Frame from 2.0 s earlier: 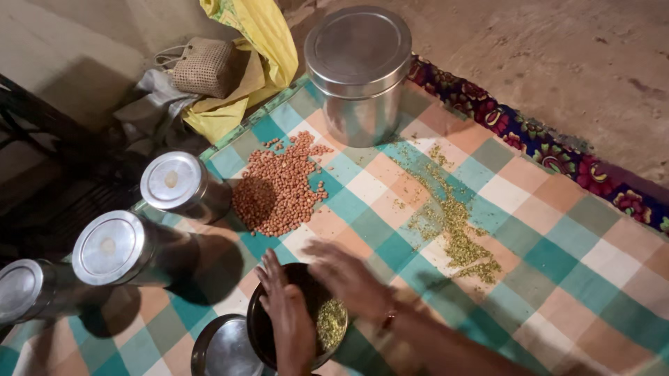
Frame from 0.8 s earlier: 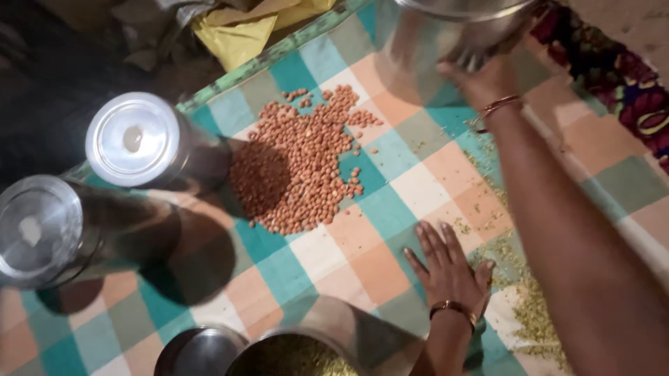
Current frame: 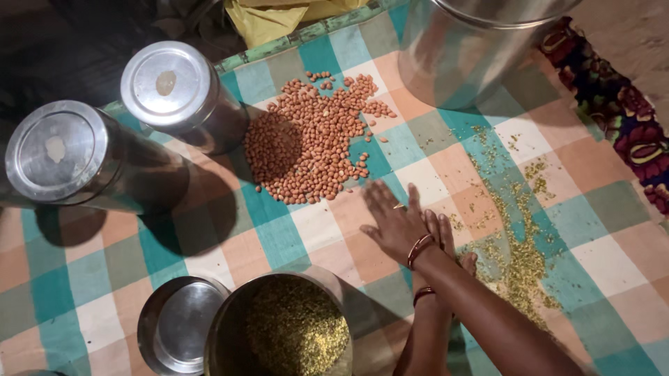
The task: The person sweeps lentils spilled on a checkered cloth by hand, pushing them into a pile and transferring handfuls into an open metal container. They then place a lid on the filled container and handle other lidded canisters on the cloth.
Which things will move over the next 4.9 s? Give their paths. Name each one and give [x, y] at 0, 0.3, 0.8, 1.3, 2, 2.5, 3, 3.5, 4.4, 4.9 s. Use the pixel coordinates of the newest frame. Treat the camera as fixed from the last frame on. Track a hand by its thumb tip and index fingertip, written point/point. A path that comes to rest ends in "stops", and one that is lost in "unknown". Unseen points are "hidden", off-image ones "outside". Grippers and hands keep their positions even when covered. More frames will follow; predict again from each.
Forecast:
pile of green-yellow lentils: [520, 245] [520, 245] [520, 245] [522, 222] [514, 282] [514, 291] [519, 289] [514, 300] [515, 286] [509, 271]
left hand: [472, 255]/[442, 218] [471, 256]/[443, 218] [463, 261]/[446, 221] [466, 257]/[438, 217] [465, 258]/[434, 219] [460, 255]/[431, 216] [456, 259]/[426, 220] [448, 252]/[420, 214] [487, 298]/[474, 253] [456, 314]/[424, 268]
right hand: [363, 227]/[364, 189] [375, 190]/[388, 155] [386, 169]/[402, 138] [446, 147]/[478, 122] [486, 142]/[513, 111] [500, 233]/[496, 229] [452, 160]/[449, 150] [526, 264]/[514, 245] [519, 315]/[540, 279] [486, 281]/[542, 258]

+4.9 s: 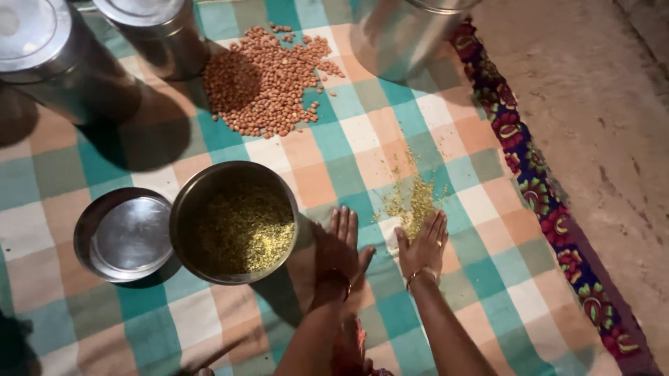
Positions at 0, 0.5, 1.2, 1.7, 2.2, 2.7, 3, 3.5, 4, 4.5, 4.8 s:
pile of green-yellow lentils: [414, 209] [412, 206] [432, 214] [435, 225] [441, 217] [438, 216] [424, 208] [431, 210] [420, 214] [438, 218] [438, 218]
left hand: [372, 250]/[352, 214] [370, 243]/[354, 214] [370, 236]/[355, 209] [368, 237]/[353, 210] [367, 235]/[352, 208] [368, 237]/[353, 209] [367, 236]/[352, 209] [372, 239]/[355, 207] [371, 253]/[362, 203] [373, 240]/[368, 199] [368, 232]/[366, 197]
right hand: [398, 227]/[438, 209] [404, 196]/[411, 188] [395, 237]/[414, 214] [454, 229]/[474, 210] [400, 223]/[413, 196] [421, 237]/[467, 223] [418, 204]/[438, 187] [430, 209]/[441, 215] [439, 166]/[437, 185] [271, 178]/[267, 172] [253, 210]/[244, 201]

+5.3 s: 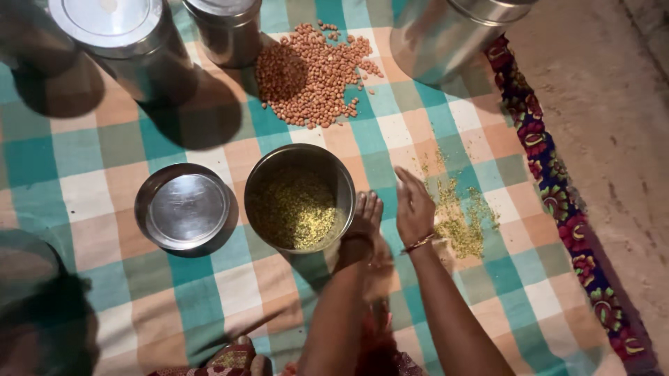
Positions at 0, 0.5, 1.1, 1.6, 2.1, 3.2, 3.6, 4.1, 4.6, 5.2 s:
pile of green-yellow lentils: [462, 219] [454, 223] [457, 217] [456, 212] [463, 223] [460, 229] [456, 231] [450, 239] [441, 239] [440, 239]
left hand: [382, 209]/[388, 183] [369, 207]/[377, 184] [365, 212]/[376, 189] [365, 215]/[371, 193] [358, 218]/[364, 198] [347, 219]/[355, 199] [348, 219]/[354, 201] [349, 218]/[355, 202] [343, 217]/[351, 195] [338, 226]/[345, 208]
right hand: [401, 179]/[397, 164] [381, 210]/[398, 186] [413, 239]/[436, 212] [426, 217]/[456, 198] [376, 185]/[401, 162] [415, 157]/[441, 143] [345, 189]/[350, 163] [395, 125]/[405, 115] [425, 194]/[425, 188] [433, 154]/[436, 136]

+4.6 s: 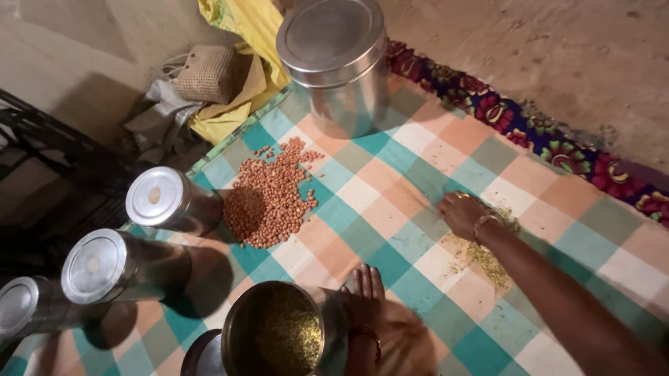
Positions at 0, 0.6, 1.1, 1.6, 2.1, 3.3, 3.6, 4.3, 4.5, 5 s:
pile of green-yellow lentils: [489, 249] [483, 254] [490, 243] [482, 253] [484, 240] [463, 234] [449, 240] [476, 248] stops
left hand: [378, 283]/[373, 259] [377, 296]/[373, 275] [394, 311]/[369, 270] [407, 329]/[371, 276] [419, 330]/[373, 269] [400, 285]/[383, 259] [411, 284]/[393, 260] [398, 278]/[405, 271] [388, 275]/[399, 269] [322, 292]/[337, 286]
right hand: [440, 216]/[437, 210] [419, 179]/[412, 160] [510, 278]/[537, 231] [464, 226]/[460, 194] [475, 273]/[509, 228] [461, 211]/[467, 217] [435, 197]/[443, 217] [272, 277]/[285, 266] [282, 290]/[284, 281] [375, 258]/[377, 228]

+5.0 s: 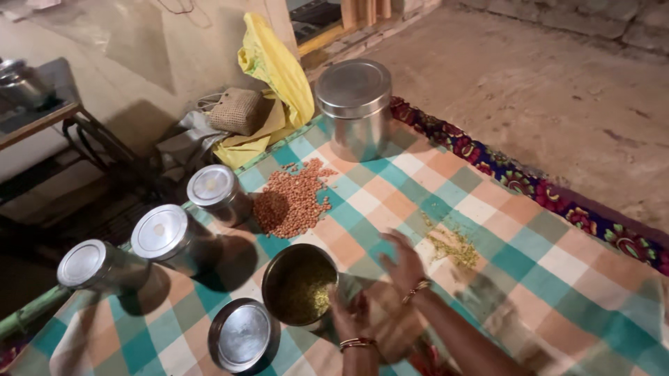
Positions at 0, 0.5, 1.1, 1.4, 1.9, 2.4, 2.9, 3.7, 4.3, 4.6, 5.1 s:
open steel container: [301, 286] [329, 252] [380, 200] [382, 199] [382, 199] [382, 199] [382, 199] [380, 198] [352, 207] stops
pile of green-yellow lentils: [455, 245] [455, 245] [446, 234] [443, 239] [445, 248] [453, 250] [452, 244] stops
left hand: [328, 286]/[340, 282] [335, 283]/[337, 272] [370, 255]/[365, 252] [416, 287]/[403, 265] [425, 288]/[404, 262] [428, 291]/[406, 264] [436, 290]/[413, 260] [439, 292]/[415, 260] [438, 288]/[412, 266] [447, 273]/[419, 250] [433, 246]/[405, 223]
right hand: [376, 252]/[379, 228] [441, 294]/[483, 273] [412, 249]/[409, 224] [429, 256]/[424, 249] [433, 267]/[449, 239] [444, 267]/[446, 266] [443, 178]/[457, 191] [400, 180]/[404, 160] [393, 213]/[396, 222] [506, 270]/[526, 257] [470, 281]/[494, 258]

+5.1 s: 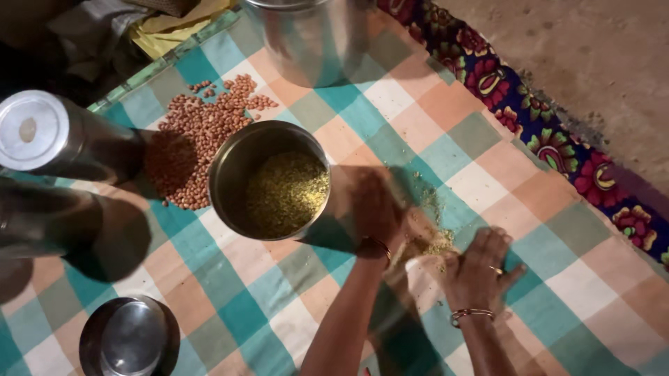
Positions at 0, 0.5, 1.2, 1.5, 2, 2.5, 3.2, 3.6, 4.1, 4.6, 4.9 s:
pile of green-yellow lentils: [433, 241] [433, 241] [433, 241] [433, 241] [433, 241] [441, 243] [426, 221] [421, 229] [429, 237] [425, 247] [425, 247]
left hand: [409, 206]/[377, 173] [318, 274]/[276, 259] [273, 264]/[232, 254] [413, 276]/[400, 267] [355, 318]/[323, 277] [431, 243]/[417, 201] [443, 262]/[461, 233] [398, 323]/[402, 275] [420, 268]/[413, 226] [412, 226]/[403, 182] [353, 130]/[319, 113]
right hand: [447, 255]/[484, 230] [453, 251]/[487, 230] [445, 250]/[474, 227] [446, 253]/[476, 228] [443, 252]/[470, 228] [524, 250]/[502, 232] [529, 251]/[503, 240] [441, 260]/[427, 245] [525, 259]/[516, 234] [493, 252]/[496, 237] [489, 250]/[489, 238]

